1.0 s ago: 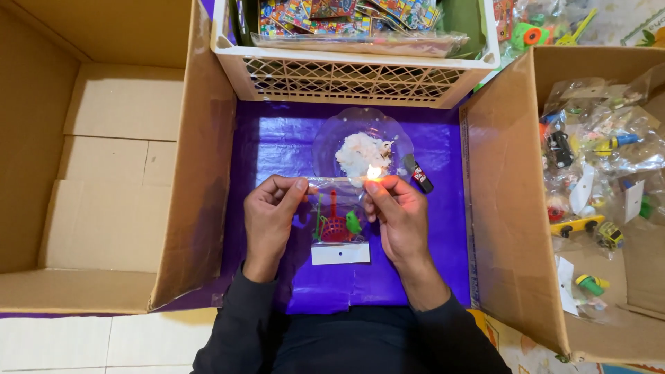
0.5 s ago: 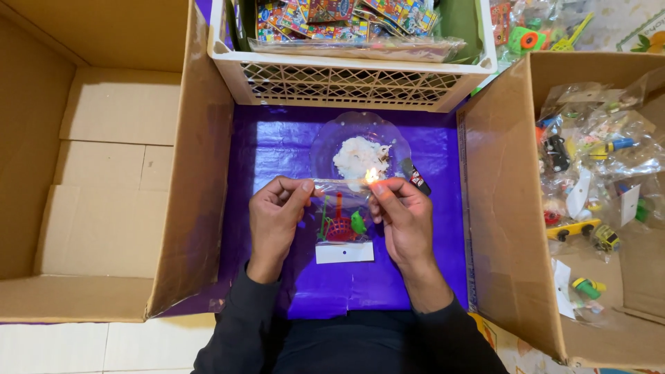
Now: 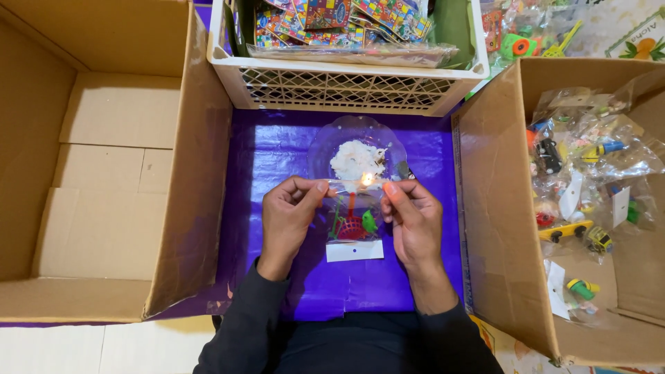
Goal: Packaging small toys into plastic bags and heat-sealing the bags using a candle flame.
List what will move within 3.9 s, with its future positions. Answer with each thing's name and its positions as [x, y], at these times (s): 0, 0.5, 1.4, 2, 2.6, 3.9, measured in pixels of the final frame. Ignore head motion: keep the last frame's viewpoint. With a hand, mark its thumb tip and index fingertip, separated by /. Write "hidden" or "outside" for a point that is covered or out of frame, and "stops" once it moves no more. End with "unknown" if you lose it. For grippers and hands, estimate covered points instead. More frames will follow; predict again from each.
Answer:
clear plastic bag of red and green toys with white header: [353, 222] [375, 219] [349, 223] [334, 245] [344, 273] [349, 286]
left hand: [327, 184]/[327, 185] [359, 180]/[357, 180] [326, 183]/[325, 181] [325, 219]/[318, 193] [352, 252]/[353, 225] [355, 258]/[354, 210]
right hand: [390, 186]/[387, 191] [417, 186]/[415, 191] [388, 184]/[388, 191] [374, 217]/[376, 223] [355, 244]/[359, 237] [374, 245]/[376, 240]

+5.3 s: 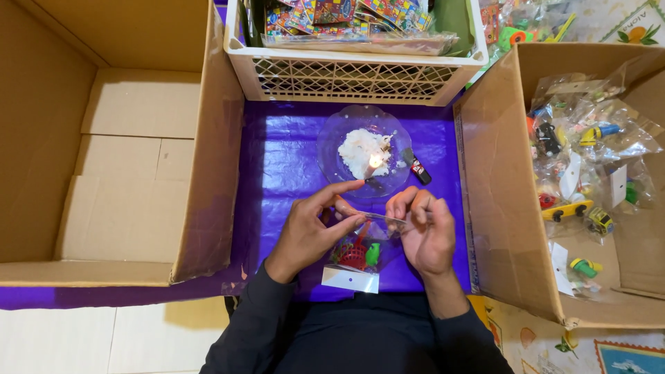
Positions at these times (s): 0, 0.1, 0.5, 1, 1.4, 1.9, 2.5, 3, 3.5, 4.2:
left hand: [363, 222]/[365, 186] [363, 219]/[364, 185] [369, 222]/[369, 210] [362, 218]/[357, 215] [359, 220]/[352, 216] [375, 224]/[364, 187] [372, 220]/[374, 212] [356, 218]/[352, 216] [345, 215]/[341, 213] [340, 213]/[335, 219]
right hand: [434, 203]/[424, 222] [414, 204]/[420, 219] [369, 215]/[370, 215] [382, 214]/[384, 218] [391, 213]/[392, 221] [399, 211]/[397, 218] [375, 215]/[381, 218] [377, 214]/[380, 217] [385, 212]/[388, 218] [394, 217]/[396, 223]

